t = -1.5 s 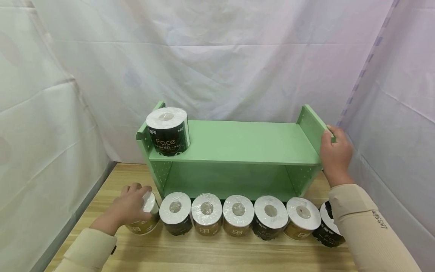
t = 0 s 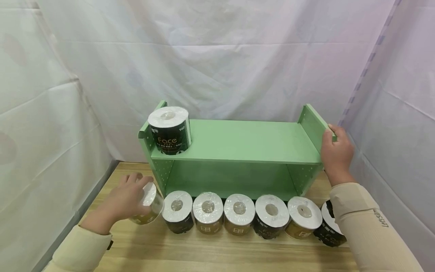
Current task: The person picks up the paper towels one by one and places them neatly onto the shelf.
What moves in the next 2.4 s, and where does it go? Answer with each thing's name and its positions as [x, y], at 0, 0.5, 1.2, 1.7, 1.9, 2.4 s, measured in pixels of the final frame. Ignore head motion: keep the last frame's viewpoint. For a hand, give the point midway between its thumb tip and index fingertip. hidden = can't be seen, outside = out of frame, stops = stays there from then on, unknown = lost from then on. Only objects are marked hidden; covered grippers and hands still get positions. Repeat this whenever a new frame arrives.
gold-wrapped paper roll: [145, 203] [149, 200] [156, 196] [163, 191] [167, 188] [177, 180]
left hand: [149, 196] [154, 195] [163, 191] [171, 188] [174, 184] [186, 178]

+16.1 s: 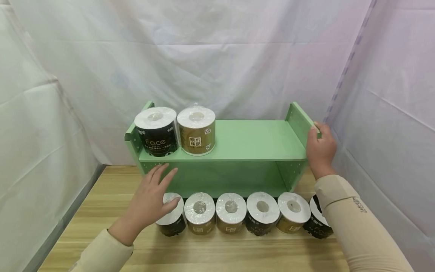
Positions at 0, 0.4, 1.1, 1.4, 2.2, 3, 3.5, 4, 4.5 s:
left hand: [176, 183] [176, 189] [173, 193] [173, 196] [175, 204] [177, 205] stops

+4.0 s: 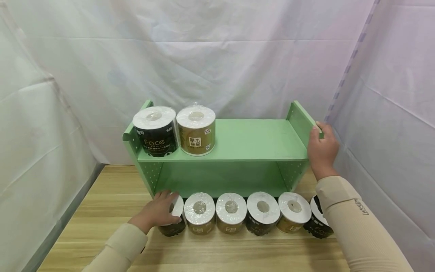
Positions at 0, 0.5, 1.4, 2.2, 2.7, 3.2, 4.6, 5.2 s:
black-wrapped paper roll: [170, 215] [170, 214] [170, 215] [166, 213] [165, 209] [165, 205] [181, 201] [191, 199]
left hand: [178, 208] [177, 207] [175, 210] [174, 210] [171, 205] [168, 200] [185, 193] [194, 190]

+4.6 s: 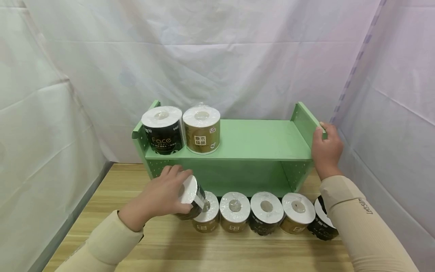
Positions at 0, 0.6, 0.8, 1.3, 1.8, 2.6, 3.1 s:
black-wrapped paper roll: [186, 197] [195, 195] [198, 193] [206, 187] [214, 181] [225, 169] [230, 160]
left hand: [190, 190] [199, 187] [202, 185] [211, 180] [220, 175] [233, 162] [241, 151]

